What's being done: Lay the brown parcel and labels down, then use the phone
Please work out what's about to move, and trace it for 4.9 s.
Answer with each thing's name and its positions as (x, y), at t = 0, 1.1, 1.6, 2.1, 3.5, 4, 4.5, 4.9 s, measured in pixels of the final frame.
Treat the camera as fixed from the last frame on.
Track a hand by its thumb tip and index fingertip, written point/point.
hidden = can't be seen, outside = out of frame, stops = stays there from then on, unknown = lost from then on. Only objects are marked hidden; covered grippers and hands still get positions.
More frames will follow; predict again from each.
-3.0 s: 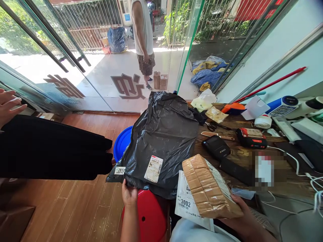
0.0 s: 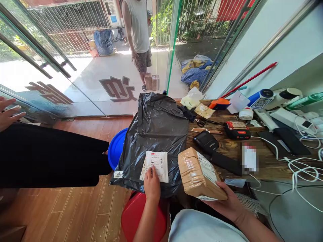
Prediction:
brown taped parcel: hidden (176, 159) (184, 157) stops
white labelled mailer marked 3002: (155, 166) (156, 167) (157, 166) (157, 166) (167, 168) (168, 172) stops
smartphone with lit screen: (249, 158) (249, 158) (249, 158) (250, 158) (235, 173) (219, 197) (231, 205) (233, 208)
left hand: (154, 175)/(153, 165) (155, 182)/(155, 173) (152, 179)/(152, 171) (181, 173)/(168, 160) (167, 169)/(157, 165) (205, 195)/(204, 176) (215, 210)/(207, 180) (211, 202)/(208, 184)

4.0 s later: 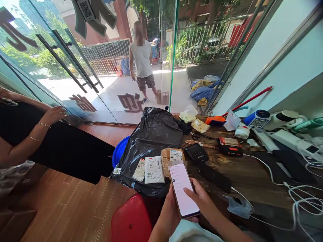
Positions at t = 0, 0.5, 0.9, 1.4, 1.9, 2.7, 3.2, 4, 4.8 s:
smartphone with lit screen: (184, 190) (192, 199) (193, 201) (198, 205) (193, 202) (193, 201) (194, 200) stops
left hand: (173, 187)/(179, 176) (179, 200)/(184, 182) (177, 194)/(183, 184) (182, 197)/(189, 185) (191, 233)/(184, 183) (185, 224)/(178, 179) (186, 223)/(180, 179) (191, 222)/(183, 180) (190, 210)/(178, 180)
right hand: (184, 187)/(183, 180) (184, 170)/(186, 169) (194, 173)/(191, 172) (196, 175)/(194, 175) (199, 201)/(189, 186) (199, 207)/(190, 186) (196, 210)/(189, 186) (198, 205)/(190, 182) (200, 209)/(190, 183)

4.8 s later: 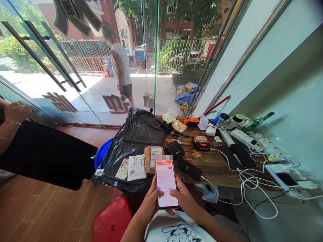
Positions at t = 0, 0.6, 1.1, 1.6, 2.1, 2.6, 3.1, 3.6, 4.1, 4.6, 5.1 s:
left hand: (163, 194)/(156, 172) (165, 206)/(158, 171) (161, 206)/(157, 173) (159, 203)/(155, 172) (158, 204)/(156, 171) (157, 203)/(162, 172) (154, 202)/(159, 170) (154, 197)/(157, 171) (153, 194)/(155, 168) (154, 196)/(155, 169) (151, 199)/(154, 171)
right hand: (170, 191)/(165, 173) (170, 185)/(165, 174) (174, 174)/(168, 168) (171, 178)/(165, 176) (173, 175)/(165, 178) (171, 179)/(163, 179) (175, 191)/(173, 170) (176, 205)/(167, 189) (180, 205)/(169, 189) (179, 198)/(167, 180) (175, 195)/(165, 175)

